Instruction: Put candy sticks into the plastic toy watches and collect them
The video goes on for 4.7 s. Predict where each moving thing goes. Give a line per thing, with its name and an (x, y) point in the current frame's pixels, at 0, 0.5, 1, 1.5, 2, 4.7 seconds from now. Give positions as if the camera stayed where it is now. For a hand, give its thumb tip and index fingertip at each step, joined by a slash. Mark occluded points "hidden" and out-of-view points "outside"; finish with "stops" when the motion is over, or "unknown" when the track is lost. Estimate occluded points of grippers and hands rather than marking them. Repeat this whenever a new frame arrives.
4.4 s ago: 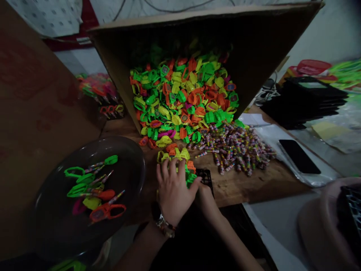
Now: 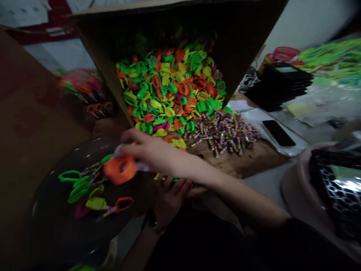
orange toy watch with candy stick: (120, 169) (201, 139) (184, 151) (186, 152) (186, 153) hidden
orange toy watch with candy stick: (122, 205) (122, 205) (122, 205) (122, 205) (122, 205) (179, 158)
right hand: (130, 164)/(121, 159) (193, 144)/(189, 146) (187, 153)/(185, 155) (188, 155)/(186, 157) (187, 156)/(187, 158) (167, 155)/(158, 135)

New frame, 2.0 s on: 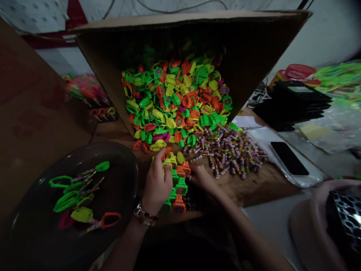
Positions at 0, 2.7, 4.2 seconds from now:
orange toy watch with candy stick: (109, 220) (171, 185) (214, 178)
right hand: (184, 174)/(184, 176) (156, 185)/(150, 159) (205, 185)/(203, 185)

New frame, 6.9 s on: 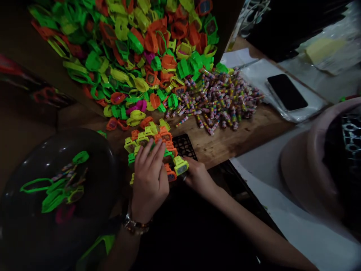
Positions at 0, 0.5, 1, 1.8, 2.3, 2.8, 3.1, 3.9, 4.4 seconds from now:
yellow toy watch with candy stick: (180, 166) (176, 163) (175, 163) (172, 165) stops
green toy watch with candy stick: (54, 202) (54, 202) (54, 202) (194, 110) (179, 127) (176, 137) (170, 137) stops
yellow toy watch with candy stick: (75, 196) (75, 196) (75, 196) (75, 196) (75, 196) (75, 196) (75, 196) (75, 196) (71, 120)
left hand: (162, 164)/(170, 143) (176, 162)/(168, 142) unknown
right hand: (181, 169)/(178, 171) (184, 171)/(175, 172) (72, 201)/(69, 205) (184, 130)/(184, 127) (172, 140)/(174, 139) (174, 145)/(171, 146) (171, 146)/(166, 143) (64, 197)/(63, 192) (78, 181)/(65, 173)

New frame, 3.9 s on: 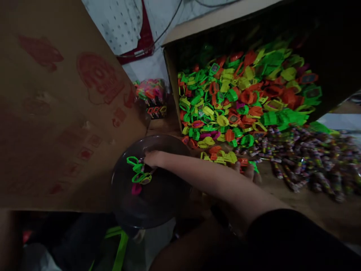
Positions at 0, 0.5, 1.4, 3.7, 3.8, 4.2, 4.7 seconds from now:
yellow toy watch with candy stick: (146, 179) (215, 127) (255, 182) hidden hidden (255, 184) (255, 184)
green toy watch with candy stick: (138, 178) (138, 178) (138, 178) (246, 124) outside (307, 181) (291, 196)
right hand: (150, 169)/(149, 165) (215, 161)/(206, 153) (257, 191)/(251, 188) (226, 165)/(210, 152) (329, 165)/(308, 157) (291, 193)/(281, 190) (276, 200)/(264, 192)

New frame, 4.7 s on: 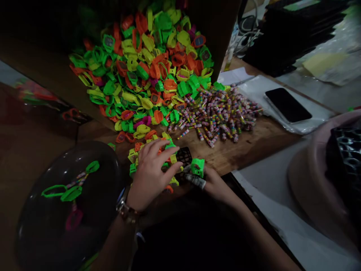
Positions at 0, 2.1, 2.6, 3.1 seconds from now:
green toy watch with candy stick: (197, 168) hidden (177, 199) hidden
pink toy watch with candy stick: (73, 220) (73, 220) (65, 239) outside
left hand: (178, 162)/(178, 152) (182, 195)/(180, 182) (172, 196)/(177, 181) (180, 196)/(177, 175)
right hand: (188, 177)/(184, 171) (117, 204)/(103, 201) (57, 229)/(62, 227) (27, 256)/(16, 245)

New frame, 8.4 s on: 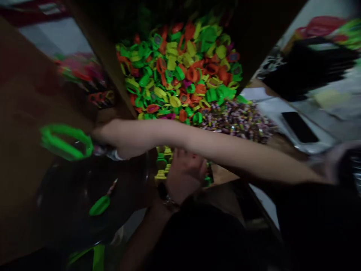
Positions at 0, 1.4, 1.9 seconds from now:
green toy watch with candy stick: (67, 142) (212, 177) (211, 177)
left hand: (202, 159)/(196, 154) (218, 175)/(218, 170) (215, 174)/(213, 170)
right hand: (126, 142)/(121, 145) (206, 179)/(200, 178) (208, 180)/(200, 177)

